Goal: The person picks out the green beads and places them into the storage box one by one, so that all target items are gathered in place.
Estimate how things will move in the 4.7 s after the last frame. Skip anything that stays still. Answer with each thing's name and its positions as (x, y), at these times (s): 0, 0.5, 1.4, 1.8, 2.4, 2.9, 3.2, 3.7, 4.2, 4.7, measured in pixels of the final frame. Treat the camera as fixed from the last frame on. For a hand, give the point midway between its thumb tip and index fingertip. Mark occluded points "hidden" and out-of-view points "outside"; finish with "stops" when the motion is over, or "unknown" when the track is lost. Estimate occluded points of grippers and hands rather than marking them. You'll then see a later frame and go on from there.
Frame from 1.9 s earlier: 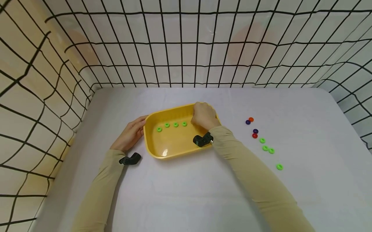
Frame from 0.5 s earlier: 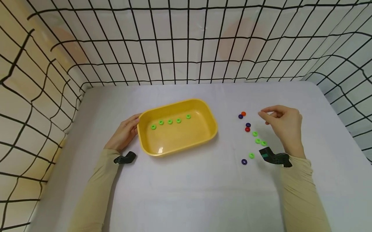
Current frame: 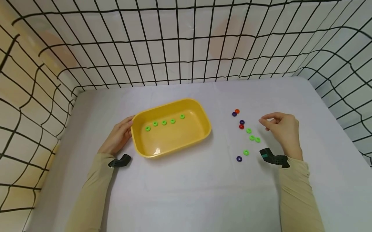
green ring bead: (249, 131) (249, 131) (251, 129) (250, 129) (249, 128) (237, 110) (191, 104) (148, 132) (149, 135) (148, 136)
right hand: (263, 119) (254, 128) (252, 131) (252, 131) (252, 129) (239, 112) (192, 106) (150, 133) (152, 137) (150, 138)

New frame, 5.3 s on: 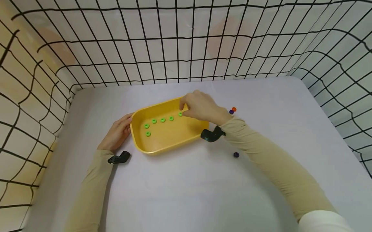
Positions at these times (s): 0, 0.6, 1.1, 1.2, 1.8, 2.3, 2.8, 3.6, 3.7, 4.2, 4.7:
green ring bead: hidden hidden (244, 147) (243, 147) (243, 147) (243, 147) (242, 146) (191, 108) (181, 109) (154, 120) (155, 129)
right hand: (185, 113) (242, 145) (246, 149) (246, 149) (246, 149) (246, 149) (245, 147) (194, 110) (184, 110) (158, 121) (158, 129)

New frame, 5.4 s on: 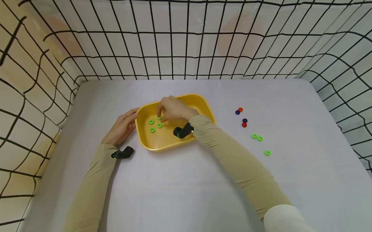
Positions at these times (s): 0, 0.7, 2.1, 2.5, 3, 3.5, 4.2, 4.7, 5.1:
green ring bead: (254, 136) hidden (255, 135) (256, 135) (255, 134) (254, 131) (173, 111) (167, 121) (167, 123)
right hand: (163, 120) (235, 133) (257, 136) (258, 137) (257, 137) (255, 132) (175, 113) (169, 124) (169, 126)

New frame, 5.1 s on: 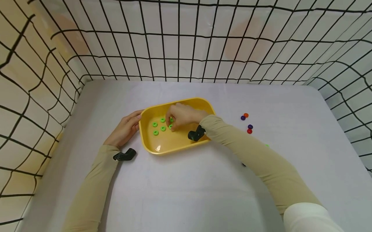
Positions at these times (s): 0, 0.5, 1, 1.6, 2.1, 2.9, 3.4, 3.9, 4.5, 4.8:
right hand: (172, 129) (173, 128) (180, 117) (239, 135) (261, 145) (267, 144) (267, 148) (267, 148) (268, 147) (266, 143)

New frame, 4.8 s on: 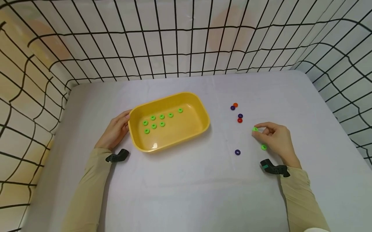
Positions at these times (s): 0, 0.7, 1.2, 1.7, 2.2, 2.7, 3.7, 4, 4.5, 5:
green ring bead: (255, 130) (194, 94) (170, 112) (170, 120) stops
right hand: (256, 130) (197, 97) (171, 114) (172, 121) (172, 122) (173, 122) (223, 100) (257, 129) (266, 149) (266, 149)

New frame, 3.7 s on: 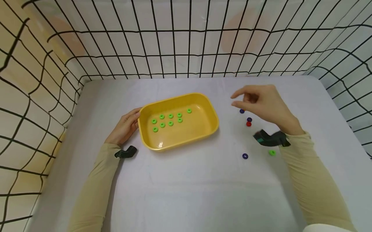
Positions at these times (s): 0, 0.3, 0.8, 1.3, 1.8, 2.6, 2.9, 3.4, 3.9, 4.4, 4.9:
green ring bead: (272, 153) (272, 153) (272, 153) (272, 154) (272, 153) (275, 151) (276, 141) (226, 90) (185, 110) (187, 114) (187, 117)
right hand: (234, 103) (266, 134) (274, 155) (275, 155) (275, 155) (277, 153) (278, 142) (228, 94) (187, 111) (189, 115) (190, 118)

